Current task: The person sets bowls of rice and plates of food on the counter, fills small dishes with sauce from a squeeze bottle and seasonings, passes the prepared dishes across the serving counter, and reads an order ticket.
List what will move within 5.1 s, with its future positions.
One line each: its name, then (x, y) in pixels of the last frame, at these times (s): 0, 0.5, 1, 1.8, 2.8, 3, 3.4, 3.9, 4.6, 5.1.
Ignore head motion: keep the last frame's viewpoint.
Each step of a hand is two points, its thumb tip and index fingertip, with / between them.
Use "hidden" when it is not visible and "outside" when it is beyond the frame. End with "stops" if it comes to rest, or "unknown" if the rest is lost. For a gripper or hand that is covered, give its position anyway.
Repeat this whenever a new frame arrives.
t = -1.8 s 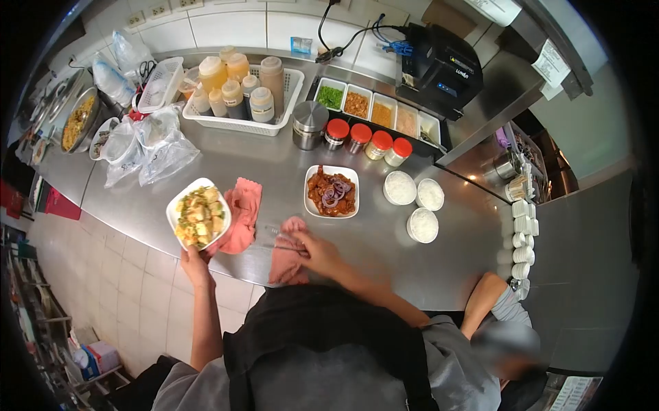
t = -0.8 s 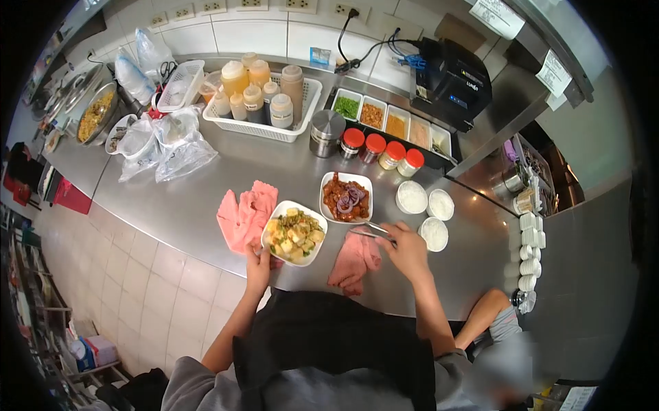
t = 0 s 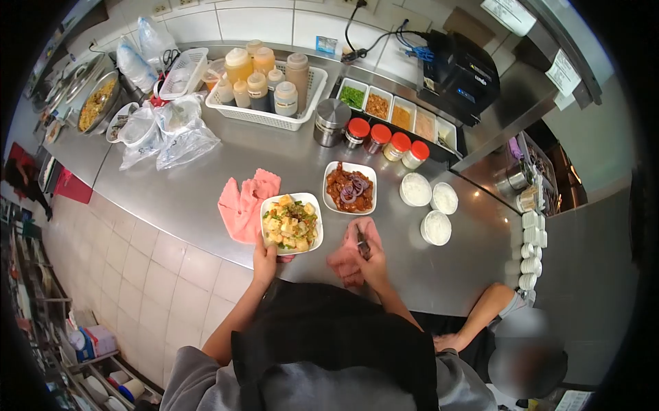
white square bowl of tofu: (290, 223) (302, 227) (322, 224) (295, 218) (292, 218) (291, 219) (291, 218) (292, 208) stops
small metal tongs: (362, 242) (345, 248) (360, 243) (370, 218) (336, 212) (319, 208) (339, 197) (357, 228) (384, 215) (380, 221)
darker pink cloth: (352, 253) (354, 256) (345, 260) (344, 253) (332, 258) (331, 256) (334, 252) (337, 263) (318, 258) (231, 251)
left hand: (273, 244)/(267, 226) (277, 247)/(275, 228) (292, 241)/(292, 224) (291, 249)/(282, 240) (263, 226)/(267, 219) (264, 226)/(267, 219) (266, 228)/(265, 220) (286, 231)/(282, 230) (328, 274)/(342, 259) (226, 252)/(226, 252)
right hand: (352, 251)/(359, 239) (351, 265)/(347, 261) (353, 234)/(339, 230) (360, 234)/(358, 230) (331, 232)/(329, 230) (321, 221)/(324, 219) (334, 216)/(338, 214) (354, 249)/(352, 245) (382, 232)/(382, 230) (381, 235)/(382, 233)

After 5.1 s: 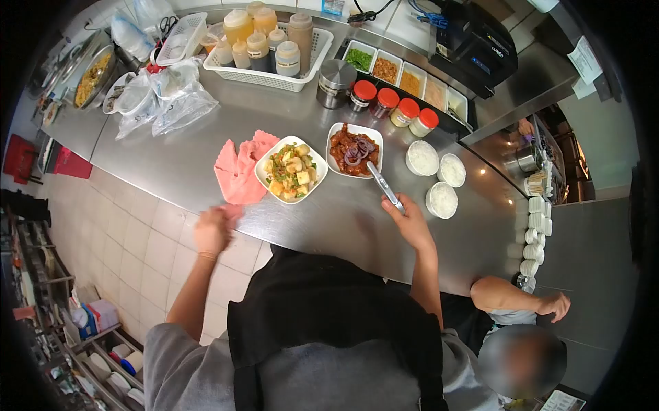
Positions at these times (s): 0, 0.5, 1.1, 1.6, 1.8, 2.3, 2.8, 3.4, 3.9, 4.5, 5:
white square bowl of tofu: (291, 170) (291, 170) (292, 169) (293, 167) (296, 153) (302, 132) (302, 132) (300, 132) (312, 140) stops
small metal tongs: (384, 186) (325, 186) (463, 123) (457, 113) stops
darker pink cloth: (227, 216) (223, 165) (227, 173) (227, 173) (227, 173) (230, 167) (231, 166) (226, 172) (226, 172) (242, 179) (212, 169)
light pink cloth: (242, 167) (242, 167) (242, 167) (242, 167) (242, 167) (252, 169) (258, 165) (258, 156) (258, 156) (277, 173) (230, 157)
left hand: (220, 217)/(221, 217) (234, 179)/(233, 165) (258, 177)/(258, 166) (261, 177)/(256, 159) (267, 170)/(259, 152) (254, 156)/(248, 139) (254, 178)/(249, 162) (274, 148)/(273, 141) (266, 145)/(261, 134) (300, 150)/(296, 157) (227, 171)/(215, 158)
right hand: (385, 202)/(386, 200) (335, 201)/(339, 184) (462, 134)/(458, 138) (465, 105)/(459, 109) (461, 106)/(457, 108) (469, 113)/(475, 112) (461, 193)/(452, 204) (380, 173)/(375, 177) (389, 170)/(385, 169) stops

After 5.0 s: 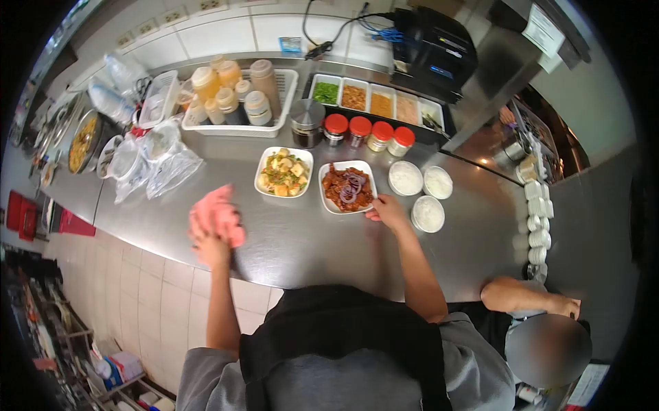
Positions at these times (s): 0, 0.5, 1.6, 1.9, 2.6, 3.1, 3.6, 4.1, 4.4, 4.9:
white square plate of glazed meat with onion: (348, 187) (353, 189) (362, 198) stops
darker pink cloth: (209, 225) (186, 241) stops
light pink cloth: (222, 214) (188, 220) stops
small white square sauce dish: hidden hidden hidden hidden hidden hidden hidden (546, 202) (549, 198) (250, 209)
small white square sauce dish: hidden hidden hidden hidden hidden hidden hidden (546, 200) (549, 196) (253, 205)
left hand: (223, 226)/(210, 216) (244, 206)/(236, 196) (259, 210)/(254, 204) (250, 220)/(246, 213) (253, 223)/(256, 212) (282, 257)/(283, 247) (320, 252)/(323, 242) (319, 248)/(323, 238) (294, 254)/(297, 245) (278, 228)/(241, 203)
right hand: (373, 200)/(368, 202) (371, 205)/(365, 202) (387, 229)/(387, 233) (442, 200)/(438, 200) (493, 208)/(491, 211) (534, 203)/(537, 205) (536, 209)/(539, 209) (543, 203)/(546, 207) (546, 196)/(546, 201) (261, 222)/(270, 215)

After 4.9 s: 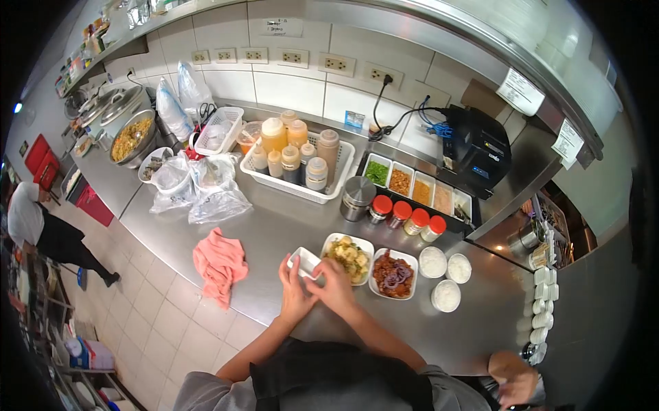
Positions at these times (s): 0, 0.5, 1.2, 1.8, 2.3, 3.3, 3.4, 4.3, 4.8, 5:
small white square sauce dish: (303, 264) (272, 251) stops
small white square sauce dish: (306, 261) (284, 237) stops
left hand: (321, 287)/(296, 257) (284, 264)/(263, 235) (238, 234)/(223, 230) (221, 225)/(216, 223) (210, 231)/(193, 224) (189, 222)/(182, 214) (187, 215)/(179, 208) (207, 216)/(196, 208) (221, 217)/(213, 198) (206, 184)/(203, 176)
right hand: (309, 277)/(319, 273) (283, 250)/(293, 249) (283, 265)/(285, 261) (289, 269)/(291, 267) (289, 271)/(291, 269) (292, 268)/(294, 266) stops

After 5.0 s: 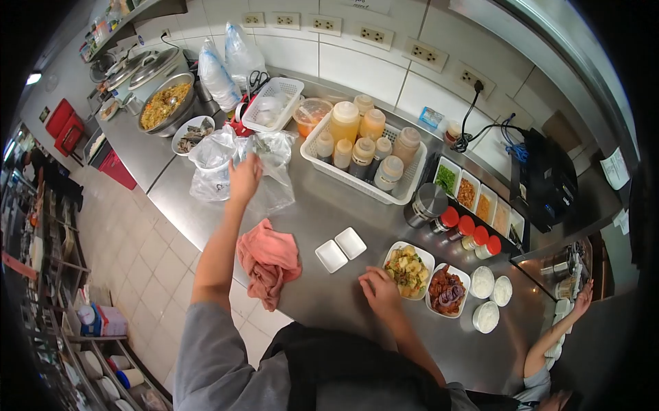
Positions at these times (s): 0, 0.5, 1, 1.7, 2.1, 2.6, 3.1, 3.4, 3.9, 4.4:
clear plastic bag with handwriting: (270, 175) (268, 157) (250, 182) (245, 186) stops
small metal spoon: hidden hidden hidden hidden (460, 189) (456, 194) (372, 236) (373, 235) (355, 246) (463, 189)
left hand: (259, 169)/(256, 159) (261, 135)/(263, 124) (248, 207)/(246, 189) (321, 251)/(317, 232) (354, 263)/(350, 240) (362, 253)/(352, 223) (341, 270)/(326, 241) (342, 270)/(330, 241) (344, 263)/(330, 233) (287, 260)/(285, 247)
right hand: (364, 283)/(365, 280) (366, 287)/(367, 283) (383, 277)/(383, 275) (457, 185)/(458, 185) (463, 188)/(460, 188) (467, 198)/(463, 199) (385, 238)/(384, 239) (385, 239)/(385, 240) (360, 257)/(362, 253) (470, 197)/(470, 198)

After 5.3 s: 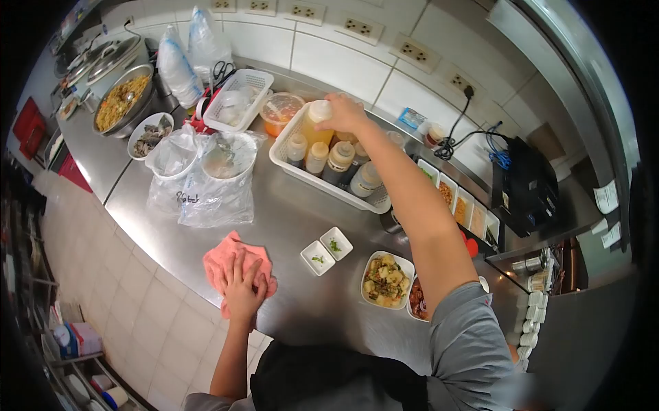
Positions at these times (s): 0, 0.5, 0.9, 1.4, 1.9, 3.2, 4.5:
large squeeze bottle of yellow sauce: (318, 122) (317, 123) (432, 156) (496, 330) (458, 358) (339, 301) (377, 319)
left hand: (261, 278)/(259, 263) (259, 278)/(258, 264) (267, 280)/(260, 261) (345, 269)/(332, 234) (338, 272)/(330, 244) (341, 338)/(323, 288) (329, 298)/(312, 264)
right hand: (319, 127)/(327, 96) (310, 125)/(332, 94) (442, 172)/(547, 109) (534, 330)/(534, 310) (502, 348)/(499, 327) (330, 326)/(355, 295) (365, 343)/(401, 304)

